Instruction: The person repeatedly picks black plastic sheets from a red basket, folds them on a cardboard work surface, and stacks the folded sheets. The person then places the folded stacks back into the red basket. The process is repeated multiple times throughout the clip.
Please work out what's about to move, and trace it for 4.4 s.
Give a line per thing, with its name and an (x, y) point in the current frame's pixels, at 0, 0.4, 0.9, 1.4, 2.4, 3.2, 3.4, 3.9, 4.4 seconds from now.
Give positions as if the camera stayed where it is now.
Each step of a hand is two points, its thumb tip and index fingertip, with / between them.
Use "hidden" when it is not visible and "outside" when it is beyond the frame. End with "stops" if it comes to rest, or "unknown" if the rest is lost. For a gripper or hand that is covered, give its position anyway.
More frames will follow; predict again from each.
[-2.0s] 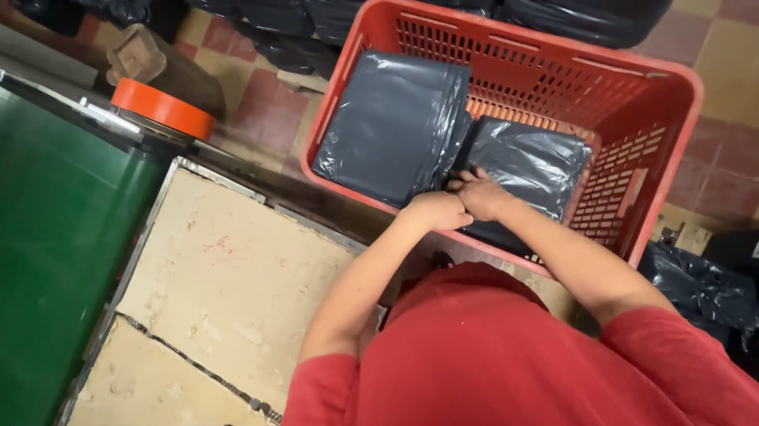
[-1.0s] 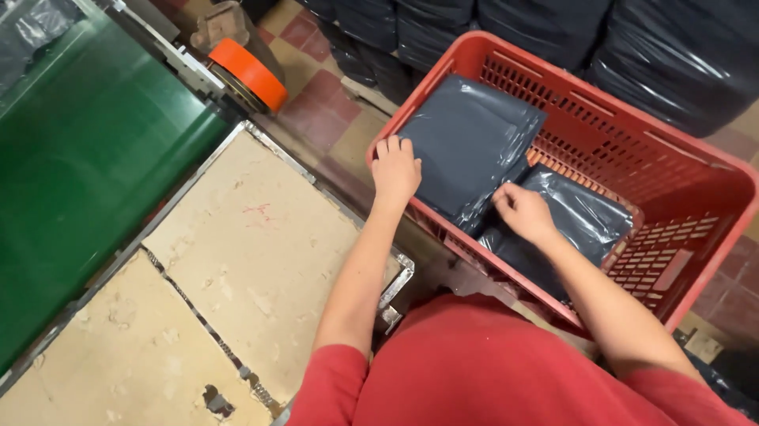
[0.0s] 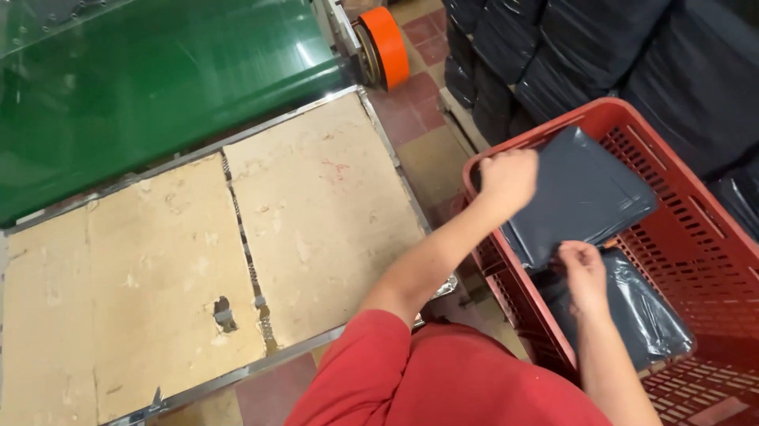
folded black plastic sheet: (575, 199) (702, 217) (647, 308) (617, 311) hidden hidden hidden hidden hidden
left hand: (523, 166)/(525, 167) (675, 240)/(672, 228) (591, 285)/(590, 270) (551, 299)/(549, 292) (384, 276)/(384, 279) (148, 356)/(152, 356) (127, 334)/(137, 330) (131, 322)/(131, 318) (129, 310)/(134, 315)
right hand: (563, 248)/(564, 243) (660, 259)/(630, 257) (677, 324)/(682, 321) (637, 331)/(649, 332) (606, 201)/(616, 216) (270, 268)/(287, 242) (261, 271)/(285, 244) (254, 274)/(283, 245) (244, 276)/(278, 248)

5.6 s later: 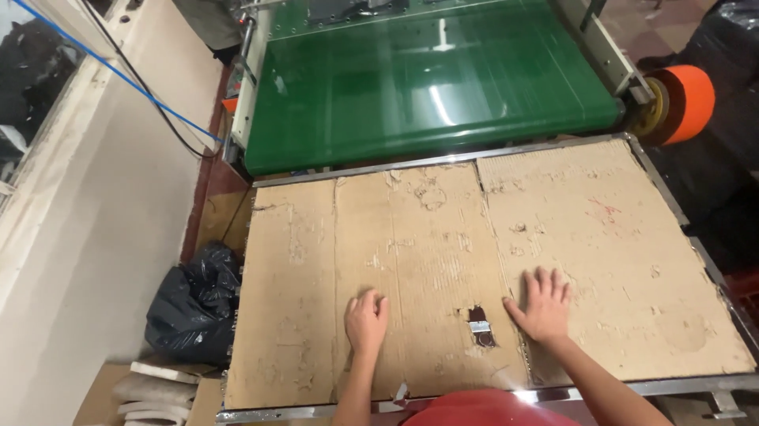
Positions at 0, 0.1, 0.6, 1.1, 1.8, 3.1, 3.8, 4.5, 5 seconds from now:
black plastic sheet: (353, 9) (353, 9) (353, 9) (353, 9) (353, 9) (353, 9) (353, 9) (379, 96) (367, 210)
black plastic sheet: outside outside outside outside outside outside outside (523, 123) (565, 218)
left hand: (382, 299)/(379, 297) (383, 299)/(379, 295) (382, 300)/(378, 299) (382, 300)/(379, 299) (380, 300)/(379, 300) (383, 278)/(384, 278) (377, 182)/(379, 189) (359, 187)/(355, 208) (399, 374)/(384, 398)
right hand: (504, 298)/(526, 270) (495, 304)/(516, 271) (491, 305)/(512, 273) (491, 304)/(512, 273) (491, 304)/(512, 273) (510, 269)/(520, 257) (525, 172)/(517, 178) (544, 180)/(538, 187) (461, 279)/(454, 303)

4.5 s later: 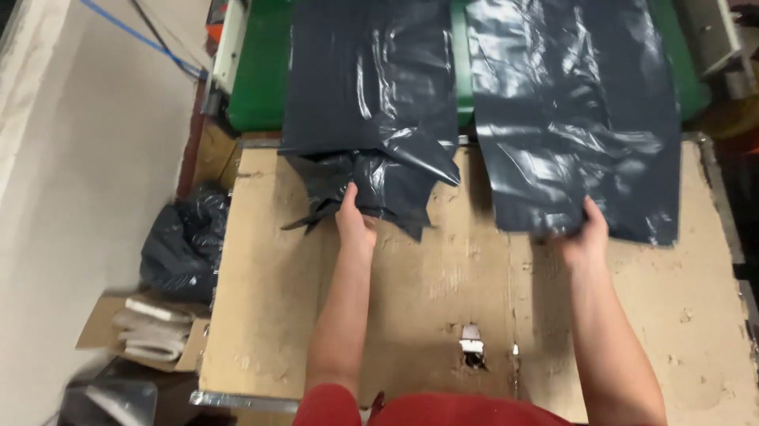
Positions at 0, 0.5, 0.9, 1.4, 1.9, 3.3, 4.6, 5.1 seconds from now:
black plastic sheet: (371, 112) (359, 265) (363, 271) (351, 290) outside (391, 259) (390, 330) (389, 326)
black plastic sheet: (575, 118) (590, 233) stops
left hand: (354, 173)/(350, 190) (370, 419)/outside (367, 368)/(367, 334) (365, 403)/(344, 372) outside (359, 250)/(348, 237) (392, 297)/(382, 269) (335, 385)/(332, 382)
right hand: (583, 192)/(573, 195) (459, 300)/(447, 314) (455, 321)/(460, 308) (435, 320)/(432, 295) outside (446, 188)/(472, 176) (375, 309)/(378, 272) (380, 373)/(378, 325)

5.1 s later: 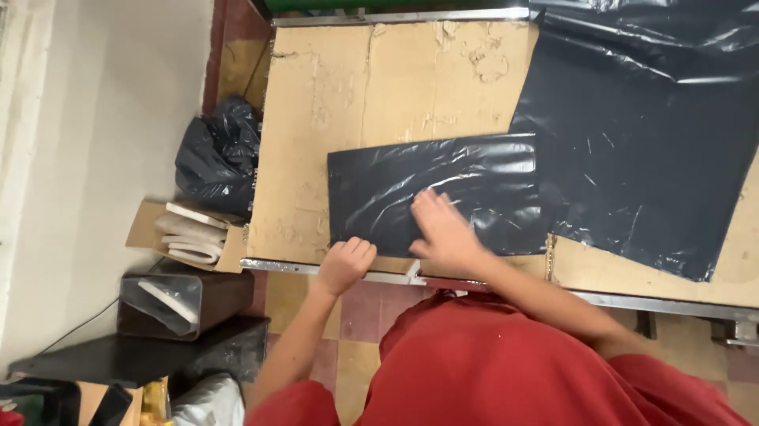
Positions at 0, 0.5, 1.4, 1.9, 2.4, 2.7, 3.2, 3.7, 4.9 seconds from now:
black plastic sheet: (434, 195) (448, 206) (364, 190) stops
black plastic sheet: (640, 130) (640, 130) (624, 124) (680, 113) (709, 232) (648, 144) (592, 131) (610, 115) (598, 134)
left hand: (376, 256)/(373, 254) (379, 180)/(394, 195) (518, 225)/(518, 192) (521, 217)/(539, 201) (661, 333)/(644, 345) outside/(586, 10) (505, 104)/(491, 99) (635, 192)/(640, 157) (653, 222)/(660, 180)
right hand: (419, 248)/(420, 202) (476, 243)/(478, 250) (694, 226)/(714, 241) outside outside outside outside/(751, 111) (699, 233)/(736, 213) (714, 38)/(745, 42)

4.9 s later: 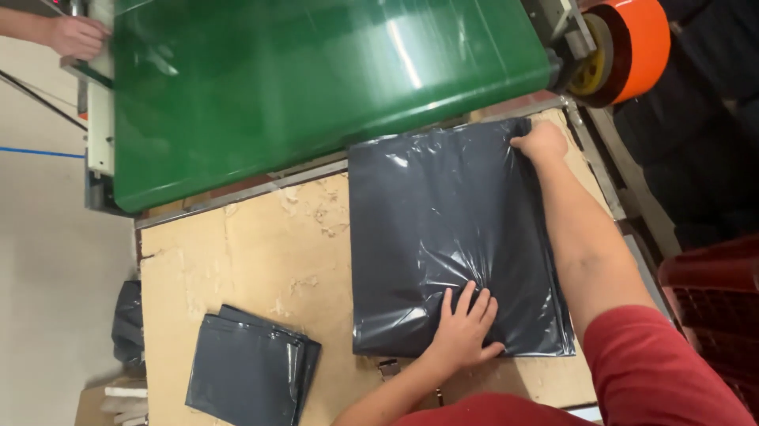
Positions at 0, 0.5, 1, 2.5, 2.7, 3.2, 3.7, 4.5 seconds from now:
black plastic sheet: (251, 369) (251, 369) (251, 369) (251, 369) (251, 369) (251, 369) (251, 369) (269, 359)
black plastic sheet: (453, 240) (454, 248) (455, 291) (483, 340) (503, 321) (514, 318) (325, 363) (242, 378)
left hand: (501, 346)/(494, 301) (491, 231)/(499, 226) (341, 237)/(375, 239) (461, 351)/(460, 357) (434, 298)/(440, 297) (455, 299)/(443, 288) (255, 414)/(244, 404) (150, 405)/(183, 385)
right hand: (508, 143)/(535, 139) (497, 159)/(507, 150) (564, 329)/(548, 324) (479, 408)/(474, 400) (529, 356)/(520, 363) (532, 353)/(535, 354) (377, 361)/(377, 329) (249, 388)/(260, 367)

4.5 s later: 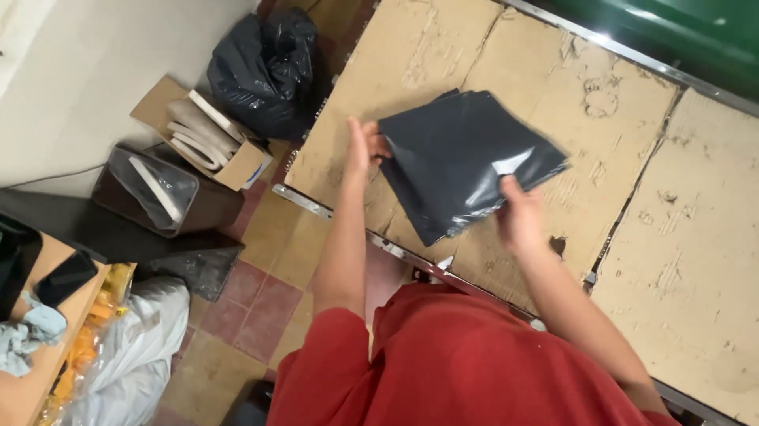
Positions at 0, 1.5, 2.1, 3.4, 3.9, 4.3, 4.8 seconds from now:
black plastic sheet: (457, 168) (451, 181) (749, 359) hidden hidden hidden hidden
black plastic sheet: (474, 160) (485, 182) outside hidden hidden hidden hidden
left hand: (366, 119)/(383, 128) (484, 153)/(482, 129) outside (593, 250)/(590, 251) (505, 137)/(506, 139) (527, 77)/(523, 82) (538, 9)/(547, 20)
right hand: (504, 171)/(510, 163) (499, 208)/(548, 162) outside unknown

